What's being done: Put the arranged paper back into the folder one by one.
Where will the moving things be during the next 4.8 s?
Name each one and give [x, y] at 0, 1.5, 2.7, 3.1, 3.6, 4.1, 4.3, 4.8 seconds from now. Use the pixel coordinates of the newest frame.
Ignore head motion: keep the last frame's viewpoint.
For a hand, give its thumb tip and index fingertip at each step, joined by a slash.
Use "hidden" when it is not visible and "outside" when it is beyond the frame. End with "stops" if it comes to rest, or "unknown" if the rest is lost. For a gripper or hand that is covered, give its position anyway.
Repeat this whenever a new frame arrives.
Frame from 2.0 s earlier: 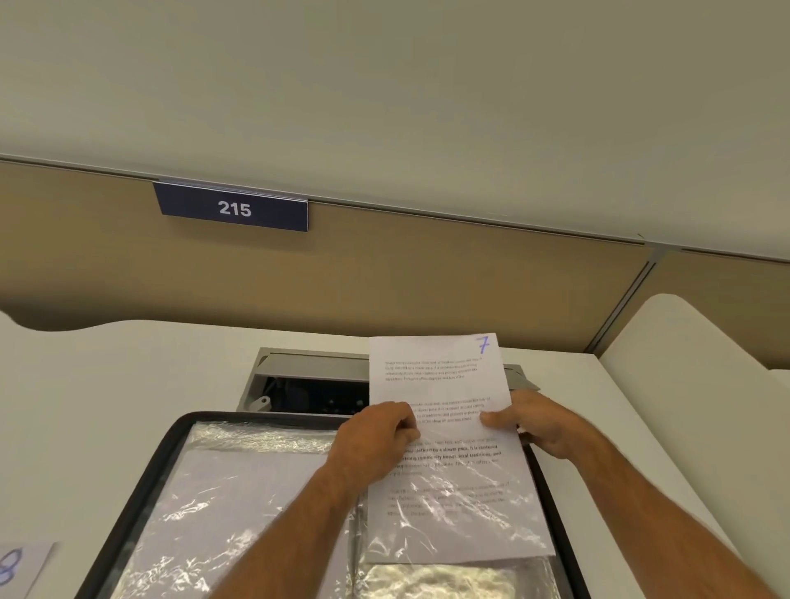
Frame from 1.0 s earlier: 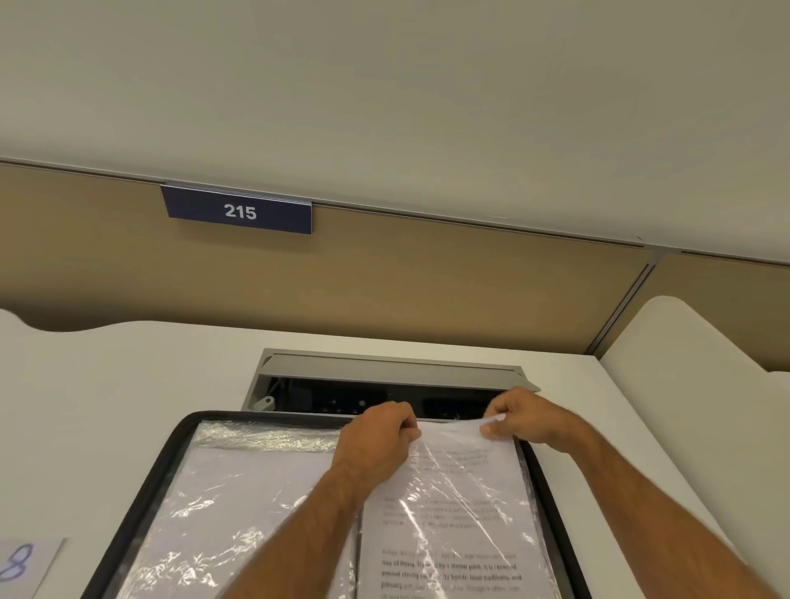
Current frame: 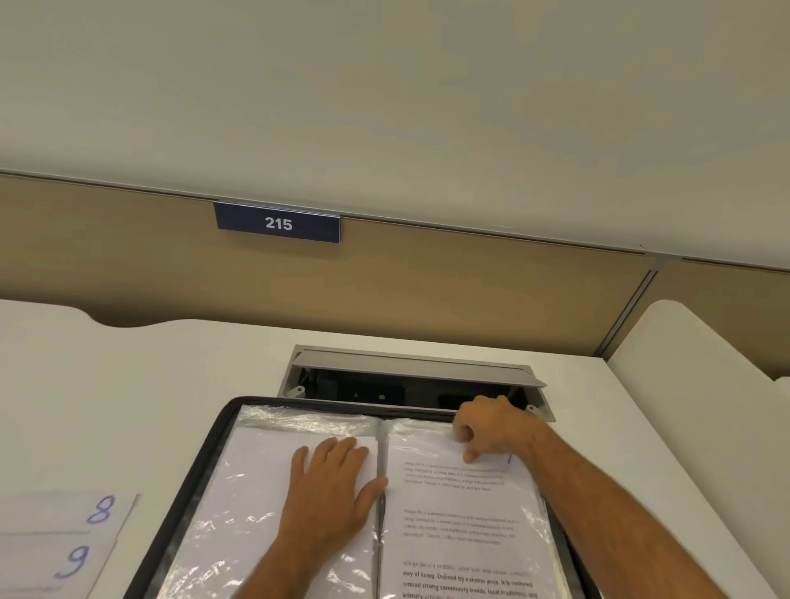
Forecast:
printed sheet numbered 7: [464, 529] [473, 569] [279, 592] [229, 584] [203, 569] stops
clear plastic sleeve: [467, 525] [476, 563] [276, 593] [227, 578] [198, 562] stops
left hand: [383, 476]/[366, 468] [377, 486]/[363, 454] [299, 471]/[302, 452] [191, 528]/[192, 504] [203, 536]/[212, 497] [179, 534]/[187, 539] [134, 560]/[132, 541] [90, 592]/[77, 533]
right hand: [461, 456]/[462, 443] [527, 562]/[522, 542] [326, 485]/[318, 479] outside/[342, 503] [283, 593]/[334, 535] [291, 586]/[341, 520] [283, 575]/[329, 551] [105, 527]/[148, 478]

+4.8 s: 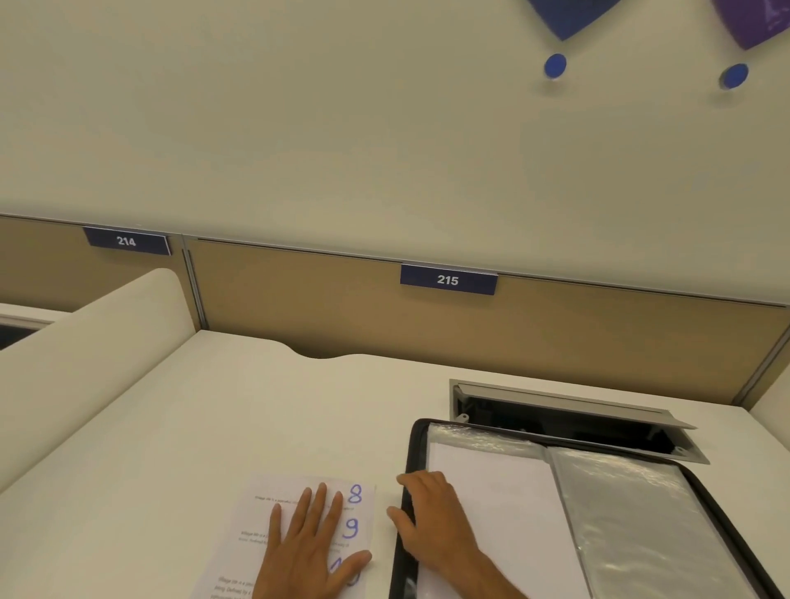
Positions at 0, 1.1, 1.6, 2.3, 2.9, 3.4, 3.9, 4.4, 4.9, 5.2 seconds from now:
printed sheet numbered 8: [296, 489] [300, 486] [315, 468] [375, 410] [432, 395] [506, 453] [565, 454] [646, 430] [733, 403] [720, 402]
left hand: [364, 553]/[333, 511] [364, 548]/[335, 492] [365, 544]/[337, 486] [367, 549]/[342, 500] [375, 514]/[342, 461] [485, 467]/[472, 463] [542, 467]/[536, 465] [563, 438]/[571, 449] [594, 453]/[583, 430] [587, 480]/[588, 468]
right hand: [385, 501]/[393, 471] [344, 487]/[350, 493] [360, 452]/[363, 457] [429, 348]/[427, 352] [500, 328]/[496, 326] [581, 366]/[578, 360] [622, 476]/[605, 448] [710, 461]/[683, 436] [749, 426]/[748, 412] [732, 431]/[736, 414]

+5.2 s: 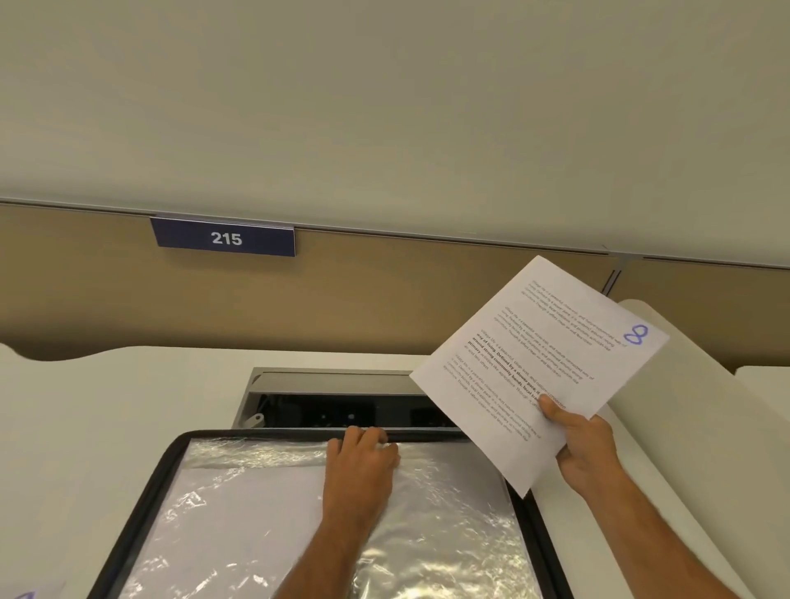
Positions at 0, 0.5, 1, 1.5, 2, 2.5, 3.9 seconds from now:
printed sheet numbered 8: [537, 367] [513, 328] [452, 346] [448, 375] [424, 408] [432, 460] [436, 530]
clear plastic sleeve: [444, 525] [440, 525] [434, 523] [431, 514] [429, 519] stops
left hand: [395, 477]/[396, 464] [392, 474]/[390, 472] [395, 466]/[391, 466] [399, 444]/[387, 441] [384, 442]/[379, 441] [389, 440]/[385, 442] [389, 438]/[385, 438]
right hand: [538, 402]/[547, 381] [496, 374]/[514, 353] [456, 386]/[465, 367] [467, 404]/[465, 383] [450, 425]/[445, 402] [463, 443]/[455, 433] [468, 453]/[465, 457]

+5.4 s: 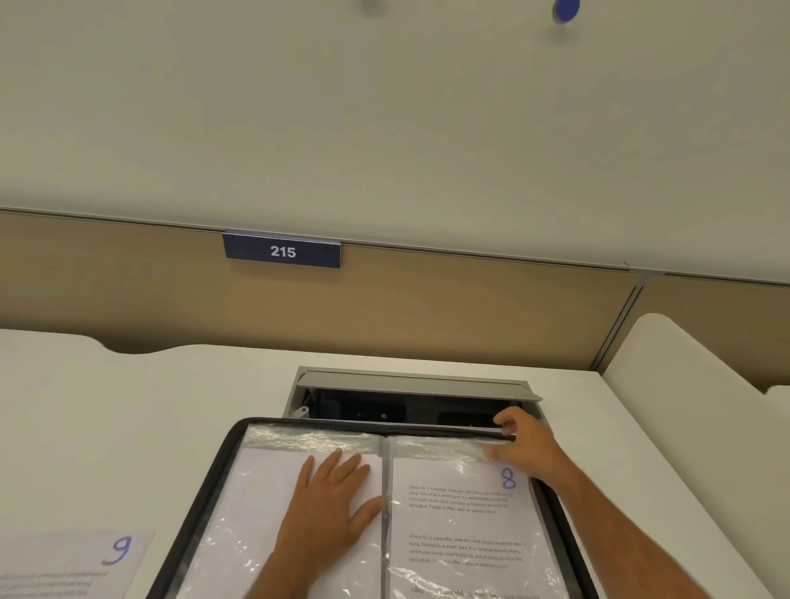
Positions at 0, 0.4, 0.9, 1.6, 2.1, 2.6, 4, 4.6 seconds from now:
printed sheet numbered 8: [469, 534] [473, 557] outside outside outside outside outside outside
clear plastic sleeve: [469, 525] [473, 546] outside outside outside outside outside outside
left hand: [384, 502]/[373, 454] [370, 549]/[348, 526] outside/[305, 565] [360, 499]/[356, 477] [266, 481]/[271, 478] [197, 546]/[207, 510] outside/[195, 554] outside/[81, 557]
right hand: [484, 453]/[496, 426] [510, 503]/[523, 490] [538, 587]/[532, 566] [400, 487]/[406, 472] [316, 492]/[305, 504] outside/[327, 572] outside/[329, 527] [83, 585]/[130, 520]

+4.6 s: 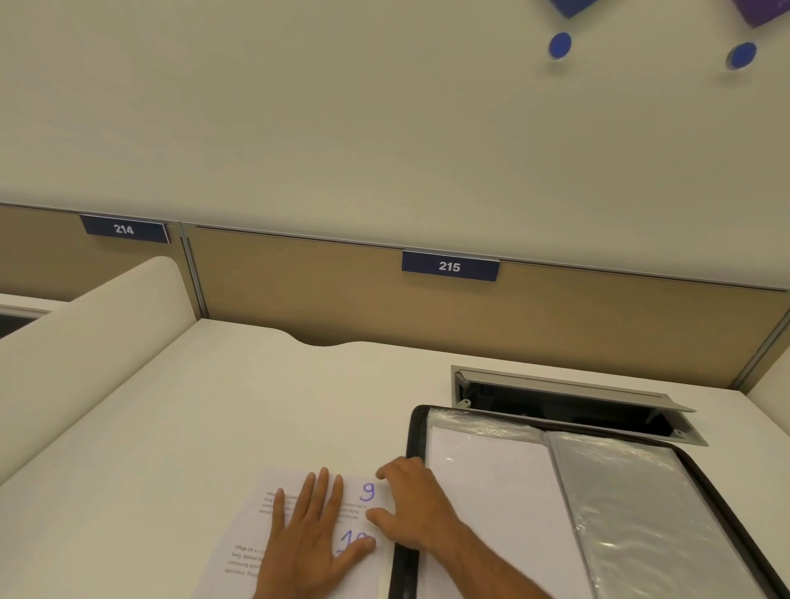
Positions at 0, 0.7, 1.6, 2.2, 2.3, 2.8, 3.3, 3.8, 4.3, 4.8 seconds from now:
printed sheet numbered 9: [315, 492] [320, 489] [340, 447] [373, 364] [386, 356] [478, 407] [555, 452] [615, 444] [710, 387] [703, 381]
clear plastic sleeve: [644, 519] [644, 519] [644, 519] [644, 519] [644, 519] [644, 519] [644, 519] [644, 519] [644, 519] [666, 496]
left hand: [366, 540]/[332, 494] [364, 530]/[329, 480] [352, 523]/[322, 462] [348, 525]/[320, 479] [348, 527]/[319, 486] [420, 458]/[384, 419] [519, 450]/[515, 447] [552, 427]/[562, 438] [589, 437]/[575, 420] [582, 461]/[583, 449]
right hand: [365, 508]/[376, 468] [352, 498]/[364, 489] [381, 399]/[389, 405] [432, 326]/[432, 322] [445, 321]/[445, 318] [532, 322]/[534, 315] [603, 439]/[594, 430] [656, 459]/[646, 439] [726, 415]/[727, 402] [714, 408]/[722, 397]

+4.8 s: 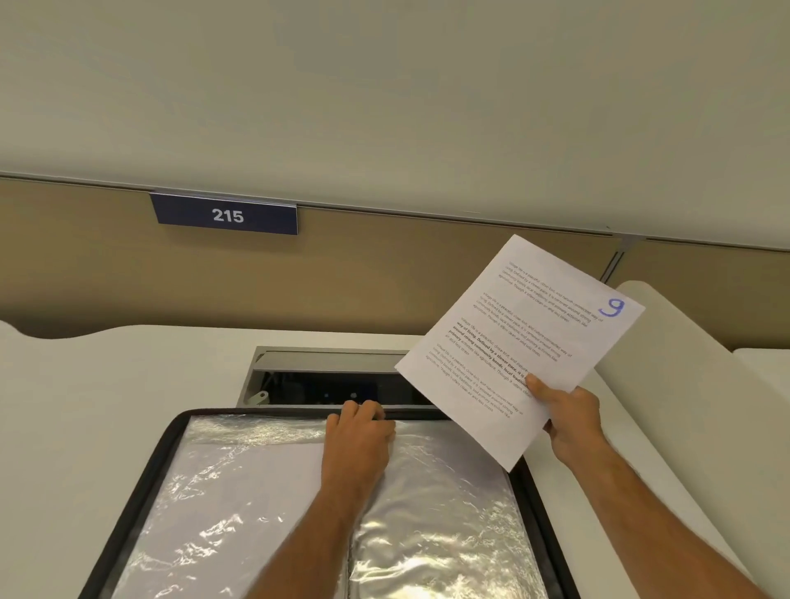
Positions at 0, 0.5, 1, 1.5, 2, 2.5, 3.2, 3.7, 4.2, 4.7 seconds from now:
printed sheet numbered 9: [518, 346] [513, 306] [462, 307] [453, 354] [454, 350] [440, 363] [432, 436] [433, 471] [435, 495] [435, 517]
clear plastic sleeve: [442, 513] [431, 505] [427, 497] [432, 500] [432, 493] [430, 498] [435, 505] [435, 504] [434, 506] [437, 520]
left hand: [391, 454]/[392, 440] [386, 434]/[387, 441] [393, 430]/[388, 435] [390, 433]/[388, 436] [383, 420]/[377, 418] [387, 416]/[381, 418] [389, 419]/[386, 420] [390, 418]/[388, 419] [389, 420]/[388, 407] [350, 479]/[334, 477]
right hand: [526, 377]/[537, 362] [501, 352]/[507, 337] [460, 351]/[475, 330] [473, 375]/[476, 360] [472, 374]/[471, 359] [464, 379]/[462, 366] [461, 398]/[455, 395] [463, 390]/[459, 392] [458, 416]/[463, 413] [435, 449]/[436, 423]

